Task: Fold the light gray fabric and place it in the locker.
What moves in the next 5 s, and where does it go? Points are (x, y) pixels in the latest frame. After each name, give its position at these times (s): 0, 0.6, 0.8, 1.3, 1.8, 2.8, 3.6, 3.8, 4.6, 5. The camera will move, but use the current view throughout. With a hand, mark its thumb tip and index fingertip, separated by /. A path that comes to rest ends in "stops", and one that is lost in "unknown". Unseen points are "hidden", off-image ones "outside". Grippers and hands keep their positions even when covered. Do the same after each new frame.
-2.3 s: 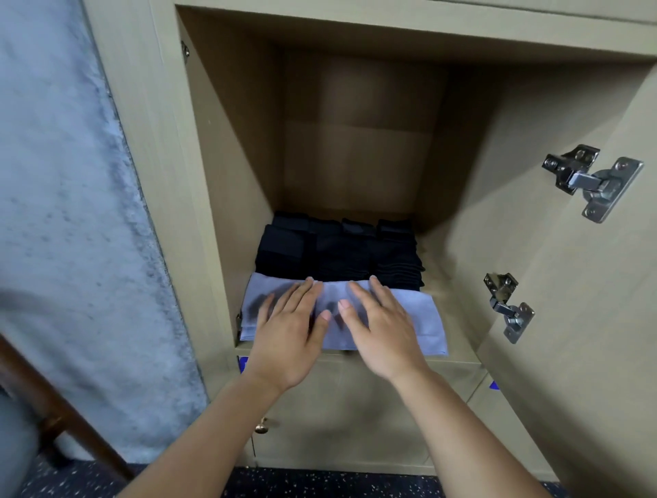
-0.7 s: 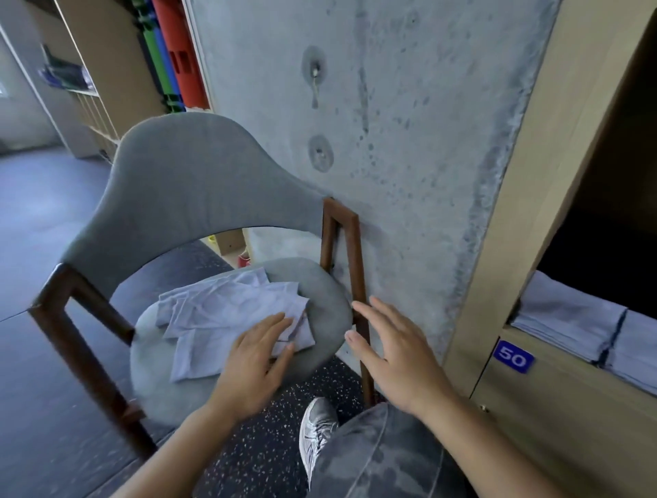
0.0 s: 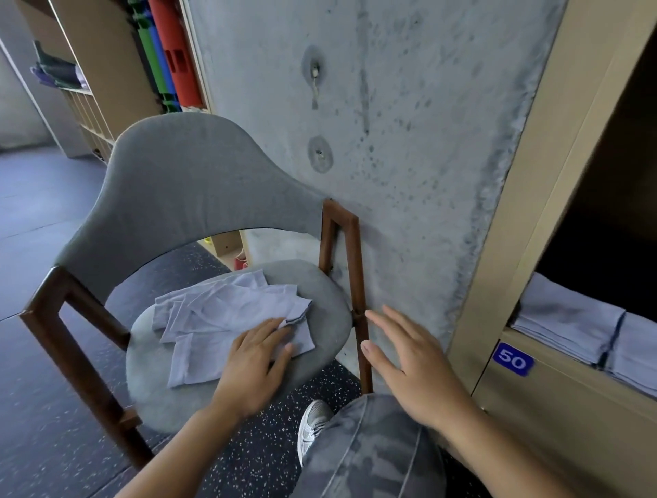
light gray fabric sleeve: (249, 306) (371, 273) (432, 290) (591, 397) (576, 396) (589, 391) (569, 398) (558, 396) (565, 387) (579, 402)
left hand: (293, 344)/(292, 329) (379, 298)/(385, 274) (447, 298)/(454, 275) (594, 354)/(656, 339) (562, 360)/(592, 338) (568, 380)/(594, 348) (558, 380)/(578, 343) (551, 365)/(568, 341) (551, 340)/(567, 341) (576, 363)/(593, 327)
right hand: (366, 340)/(367, 308) (468, 337)/(468, 300) (545, 352)/(538, 312) outside (644, 384)/(640, 347) (651, 391)/(653, 342) (629, 406)/(638, 348) (622, 410)/(633, 351) (641, 381)/(632, 375) outside/(637, 371)

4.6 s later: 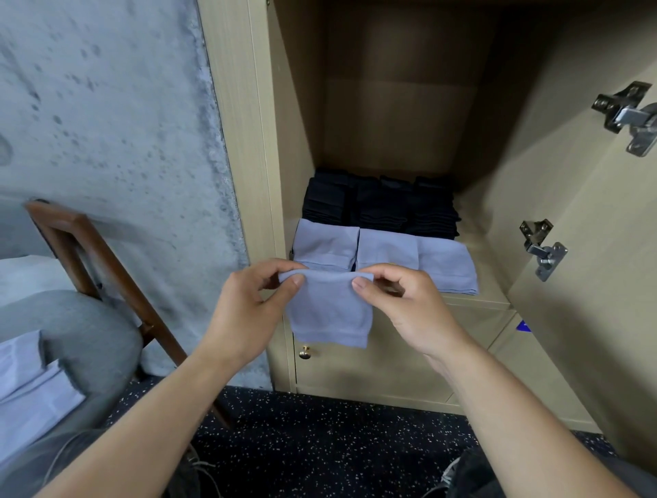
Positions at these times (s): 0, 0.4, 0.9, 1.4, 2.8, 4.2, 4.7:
light gray fabric sleeve: (328, 306) (338, 312) (343, 291) (356, 258) (448, 257) (438, 254) (434, 245)
left hand: (299, 277)/(309, 272) (316, 288)/(320, 254) (328, 313)/(332, 258) (338, 279)/(343, 228) (445, 264)/(434, 236) (373, 251)/(368, 237) (367, 244)/(364, 227)
right hand: (355, 281)/(351, 279) (363, 275)/(354, 274) (368, 266)/(380, 237) (383, 278)/(384, 237) (455, 255)/(461, 235) (433, 252)/(433, 240) (431, 245)/(431, 235)

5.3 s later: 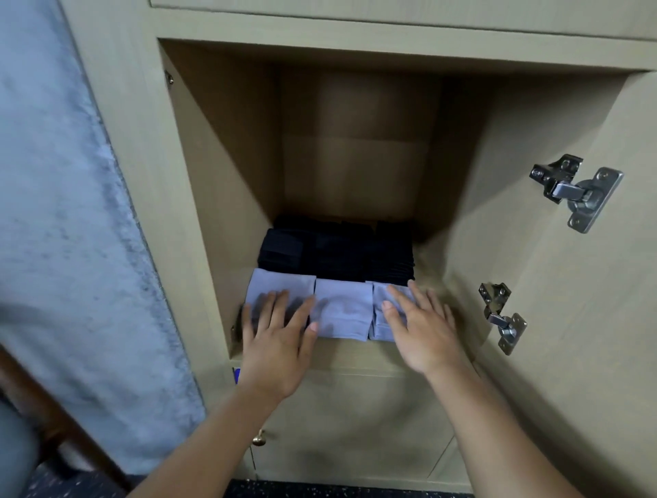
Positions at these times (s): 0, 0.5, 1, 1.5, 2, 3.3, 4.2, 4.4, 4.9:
light gray fabric sleeve: hidden outside outside outside outside (252, 376) (302, 366) (299, 361) (285, 382)
left hand: (310, 322)/(309, 302) (225, 381)/(227, 326) outside outside outside (195, 394)/(225, 344) (254, 403)/(280, 384) (258, 393)/(279, 377) (237, 381)/(250, 342)
right hand: (388, 303)/(389, 283) (269, 338)/(273, 300) (9, 461)/(30, 392) outside outside (297, 379)/(281, 354) (346, 338)/(337, 308) (336, 344)/(336, 300) (301, 384)/(298, 333)

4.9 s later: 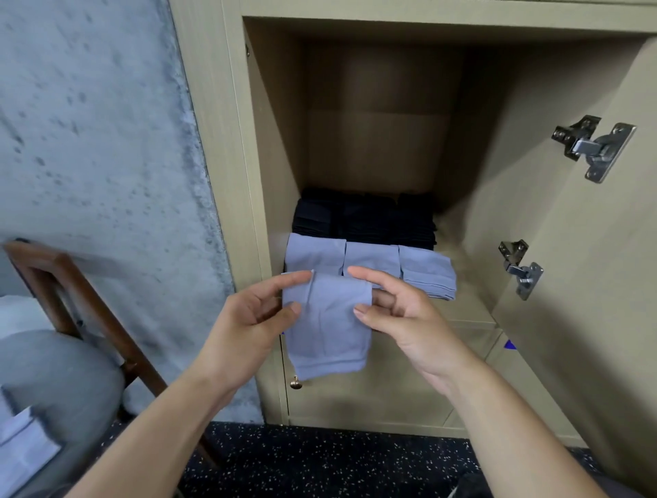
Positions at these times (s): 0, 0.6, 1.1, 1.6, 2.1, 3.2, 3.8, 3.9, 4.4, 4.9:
light gray fabric sleeve: (328, 323) (326, 328) (325, 333) (344, 325) (325, 304) (431, 260) (427, 264) stops
left hand: (302, 307)/(311, 277) (298, 309)/(301, 288) (295, 301)/(304, 298) (330, 339)/(339, 294) (308, 316)/(311, 271) (411, 271)/(413, 245) (424, 275)/(411, 251) (424, 276)/(410, 255) (417, 271)/(404, 245) (328, 296)/(314, 257)
right hand: (353, 311)/(349, 271) (355, 304)/(351, 280) (354, 301)/(353, 301) (370, 287)/(368, 285) (341, 321)/(342, 272) (459, 281)/(449, 255) (438, 270)/(447, 255) (436, 273)/(445, 259) (428, 259)/(433, 239) (353, 272)/(358, 245)

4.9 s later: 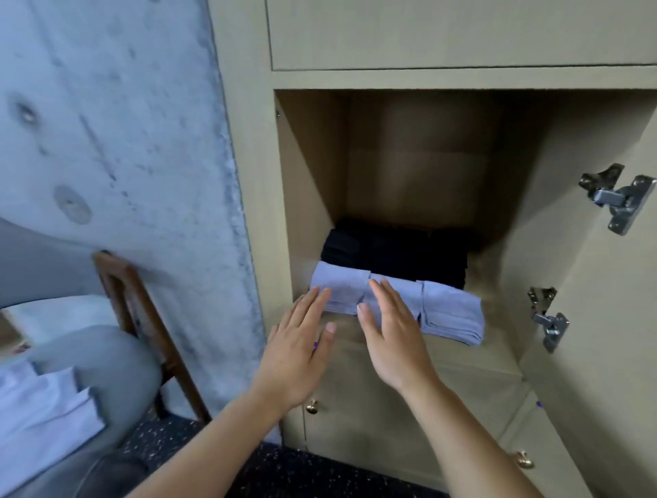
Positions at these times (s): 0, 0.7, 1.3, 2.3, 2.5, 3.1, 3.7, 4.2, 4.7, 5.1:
light gray fabric sleeve: (46, 442) (46, 442) (46, 442) (81, 362) (128, 368) (270, 335) (307, 341) (310, 333) (302, 345) (303, 351)
left hand: (330, 325)/(325, 287) (104, 397)/(110, 354) (43, 479)/(81, 444) (100, 372)/(130, 339) (150, 331)/(179, 305) (262, 270)/(297, 273) (284, 308)/(312, 313) (292, 323)/(313, 318) (289, 330)/(295, 298) (289, 334)/(295, 313)
right hand: (359, 304)/(370, 279) (163, 378)/(173, 333) (100, 407)/(105, 365) (164, 355)/(164, 320) (213, 324)/(206, 299) (360, 293)/(326, 308) (372, 311)/(347, 304) (382, 306)/(366, 285) (350, 340)/(340, 308) (349, 340)/(345, 307)

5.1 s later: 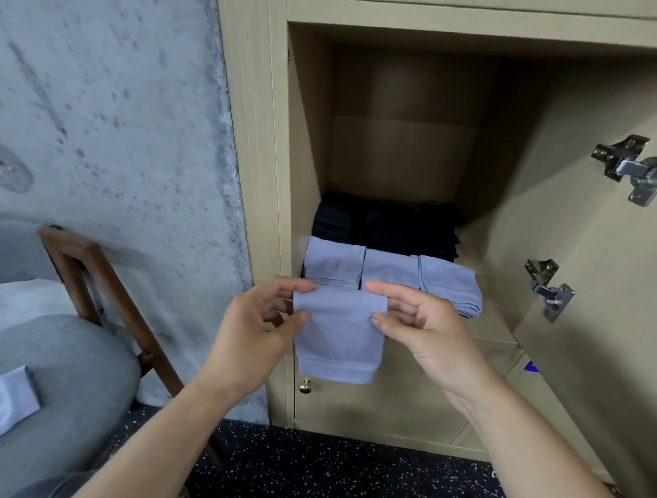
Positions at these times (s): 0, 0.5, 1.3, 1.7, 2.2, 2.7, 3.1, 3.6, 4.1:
light gray fabric sleeve: (340, 334) (333, 335) (354, 333) (363, 322) (338, 294) (356, 249) (336, 239) (333, 251) (329, 251)
left hand: (306, 314)/(314, 291) (299, 311)/(311, 300) (317, 314)/(318, 266) (328, 346)/(338, 296) (316, 319)/(314, 275) (331, 277)/(326, 245) (328, 276)/(318, 250) (331, 287)/(320, 265) (335, 296)/(329, 275)
right hand: (371, 318)/(368, 284) (368, 319)/(366, 301) (388, 298)/(379, 295) (393, 291)/(391, 275) (368, 317)/(366, 284) (380, 269)/(382, 243) (355, 262)/(361, 241) (349, 259)/(356, 241) (335, 271)/(334, 252)

